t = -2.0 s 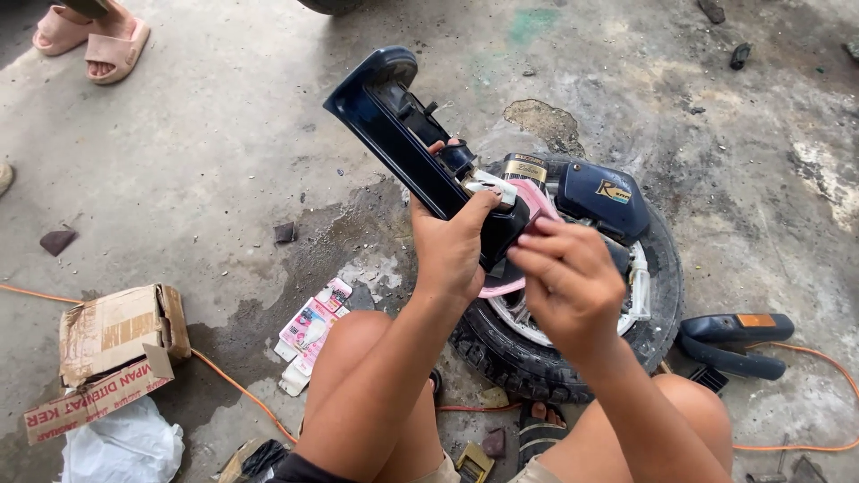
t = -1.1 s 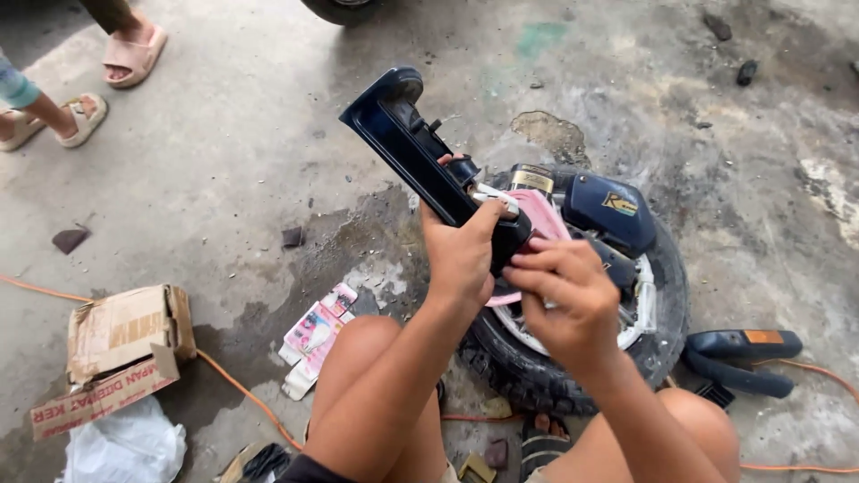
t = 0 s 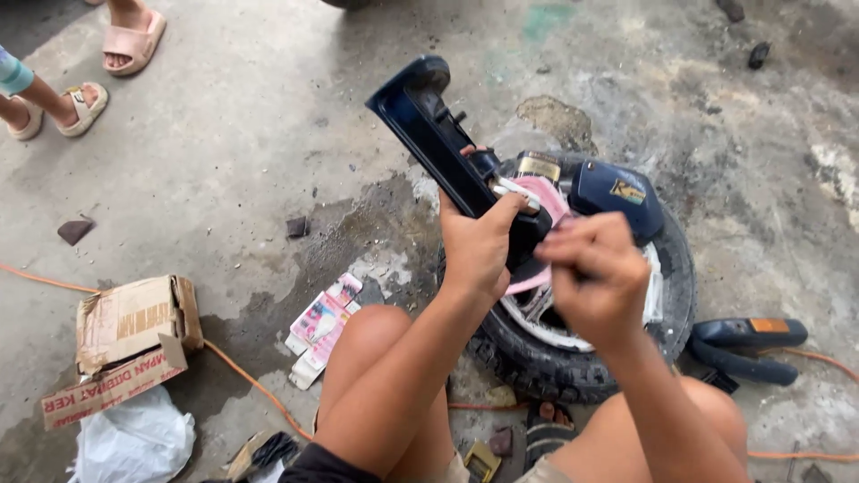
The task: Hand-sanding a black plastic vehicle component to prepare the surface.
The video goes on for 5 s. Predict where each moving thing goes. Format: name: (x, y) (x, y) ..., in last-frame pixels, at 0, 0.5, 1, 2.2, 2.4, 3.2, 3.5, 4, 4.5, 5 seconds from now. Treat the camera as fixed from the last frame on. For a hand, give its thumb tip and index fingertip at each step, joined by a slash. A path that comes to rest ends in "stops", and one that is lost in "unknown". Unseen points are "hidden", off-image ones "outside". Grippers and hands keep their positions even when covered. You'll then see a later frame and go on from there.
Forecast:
glossy black plastic vehicle part: (450, 161) (451, 163) (449, 170) (460, 177) (458, 173) (452, 166) (451, 164) (450, 163) (452, 163) (459, 170)
dark red sandpaper piece: (557, 231) (545, 242) (544, 241) (594, 229) (586, 230) (557, 229) (548, 242) (560, 226) (567, 222) (568, 237)
left hand: (527, 202)/(473, 150) (528, 199)/(472, 151) (521, 204)/(471, 170) (518, 191)/(484, 186) (518, 186)/(479, 178) (514, 194)/(465, 157) (520, 192)/(469, 149) (516, 195)/(468, 150) (518, 192)/(467, 149) (522, 198)/(477, 153)
right hand: (553, 242)/(540, 257) (537, 259)/(526, 274) (535, 260)/(525, 271) (576, 234)/(584, 226) (569, 237)/(572, 232) (552, 240)/(540, 247) (543, 253)/(529, 262) (561, 242)/(546, 246) (569, 237)/(554, 241) (567, 256)/(554, 260)

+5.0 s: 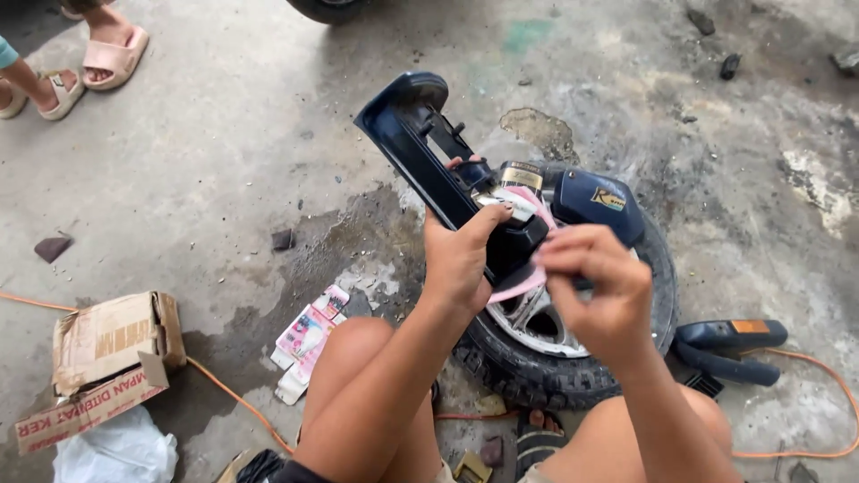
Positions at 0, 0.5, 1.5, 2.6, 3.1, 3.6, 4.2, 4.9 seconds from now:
glossy black plastic vehicle part: (440, 177) (436, 180) (432, 185) (428, 180) (399, 171) (410, 173) (413, 179) (421, 181)
dark red sandpaper piece: (549, 243) (532, 254) (530, 248) (561, 242) (530, 230) (536, 241) (548, 230) (547, 231)
left hand: (503, 205)/(458, 161) (504, 209)/(453, 166) (499, 207)/(456, 184) (492, 198)/(451, 190) (484, 193)/(423, 158) (486, 193)/(431, 167) (489, 196)/(438, 173) (494, 201)/(439, 170)
right hand: (548, 262)/(535, 265) (526, 273)/(511, 283) (525, 264)/(514, 276) (573, 228)/(573, 219) (521, 215)/(526, 214) (507, 224)/(535, 218) (519, 215)/(550, 212) (515, 221)/(552, 212)

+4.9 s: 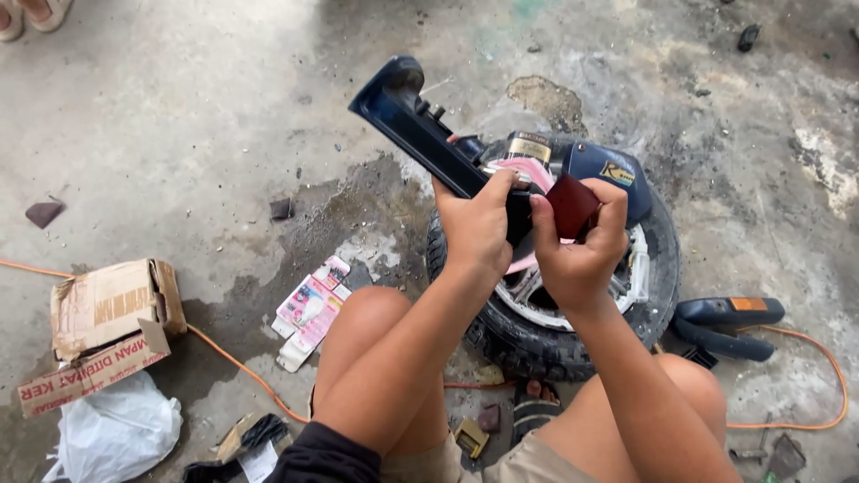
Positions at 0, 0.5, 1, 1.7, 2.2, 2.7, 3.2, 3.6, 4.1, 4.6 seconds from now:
glossy black plastic vehicle part: (438, 150) (446, 147) (442, 143) (450, 139) (449, 146) (445, 149) (483, 170) (479, 145) (436, 143) (428, 143)
dark red sandpaper piece: (570, 207) (580, 206) (567, 216) (563, 223) (569, 215) (578, 208) (665, 194) (633, 215) (554, 240) (550, 227)
left hand: (515, 173)/(457, 139) (515, 171)/(462, 138) (515, 168)/(467, 141) (526, 164)/(473, 129) (515, 170)/(466, 138) (517, 168)/(470, 146) (513, 179)/(507, 172) (538, 183)/(503, 135) (510, 176)/(460, 134) (507, 176)/(450, 132)
right hand: (537, 196)/(577, 187) (548, 192)/(588, 181) (525, 207)/(565, 197) (518, 210)/(560, 194) (525, 210)/(562, 195) (550, 197)/(579, 187) (652, 186)/(671, 178) (605, 213)/(629, 212) (538, 247)/(528, 249) (534, 237)/(523, 239)

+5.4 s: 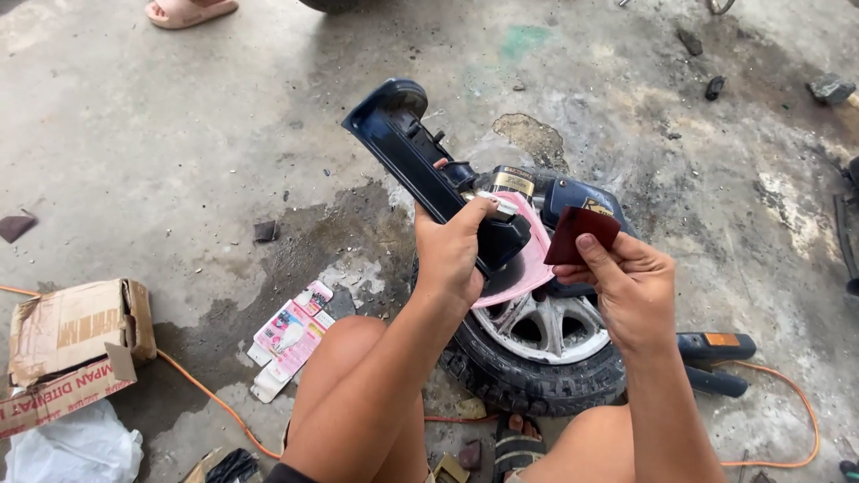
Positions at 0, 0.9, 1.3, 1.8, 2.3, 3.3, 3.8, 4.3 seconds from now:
glossy black plastic vehicle part: (431, 174) (438, 180) (434, 174) (432, 172) (420, 173) (412, 163) (415, 171) (419, 167)
dark red sandpaper piece: (580, 237) (535, 242) (528, 236) (565, 236) (554, 251) (517, 271) (518, 273) (526, 261)
left hand: (490, 205)/(444, 167) (507, 213)/(462, 176) (497, 209)/(453, 167) (497, 204)/(449, 161) (493, 202)/(441, 159) (491, 199)/(440, 158) (489, 199)/(441, 163) (487, 197)/(444, 166)
right hand: (585, 240)/(585, 234) (530, 252)/(550, 232) (542, 254)/(526, 236) (567, 243)/(578, 211) (544, 248)/(536, 245) (510, 269)/(500, 265) (515, 269)/(503, 265) (528, 251)/(509, 253)

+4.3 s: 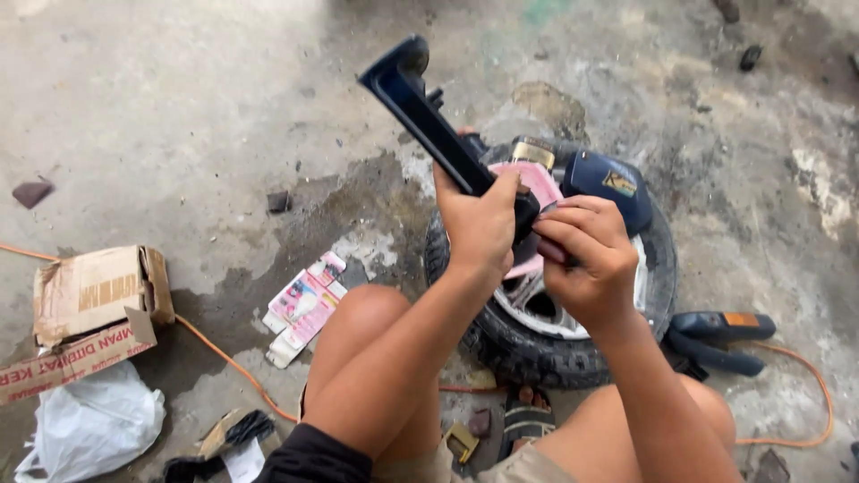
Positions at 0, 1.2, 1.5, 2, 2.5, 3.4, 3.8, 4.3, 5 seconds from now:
glossy black plastic vehicle part: (442, 137) (448, 137) (447, 136) (452, 138) (450, 141) (444, 149) (444, 147) (465, 147) (448, 147)
dark red sandpaper piece: (550, 237) (555, 244) (546, 245) (542, 260) (546, 258) (550, 252) (549, 249) (592, 238) (555, 242)
left hand: (512, 170)/(468, 136) (517, 176)/(468, 132) (524, 170)/(483, 144) (522, 172)/(479, 137) (526, 172)/(478, 133) (516, 181)/(471, 145) (518, 173)/(472, 136) (537, 175)/(486, 130) (515, 165)/(471, 143)
right hand: (553, 227)/(534, 229) (552, 237)/(538, 233) (545, 236)/(531, 237) (539, 247)/(524, 248) (543, 246)/(528, 247) (544, 240)/(536, 238) (546, 241)/(534, 238) (585, 223)/(569, 223) (550, 234)/(535, 231)

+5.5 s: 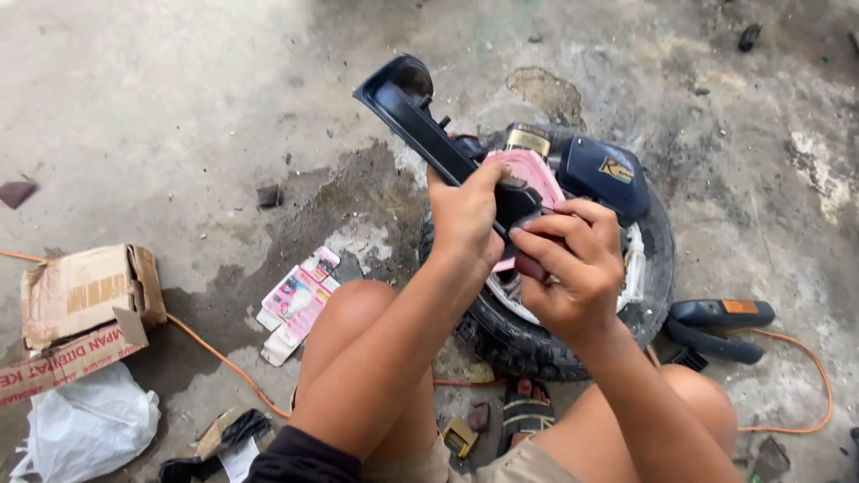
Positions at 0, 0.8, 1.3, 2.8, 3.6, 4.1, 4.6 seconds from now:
glossy black plastic vehicle part: (443, 148) (440, 159) (441, 162) (456, 152) (465, 146) (454, 143) (446, 129)
dark red sandpaper piece: (532, 256) (519, 254) (524, 245) (574, 224) (572, 249) (577, 257) (553, 270)
left hand: (507, 164)/(463, 148) (499, 169)/(449, 137) (502, 169)/(452, 138) (512, 175)/(465, 130) (460, 127)/(476, 135) (488, 145)/(471, 119) (493, 177)/(468, 139)
right hand: (534, 239)/(507, 240) (516, 248)/(507, 230) (527, 244)/(508, 229) (563, 223)/(555, 210) (550, 247)/(554, 232) (553, 261)/(554, 248) (540, 257)/(527, 252)

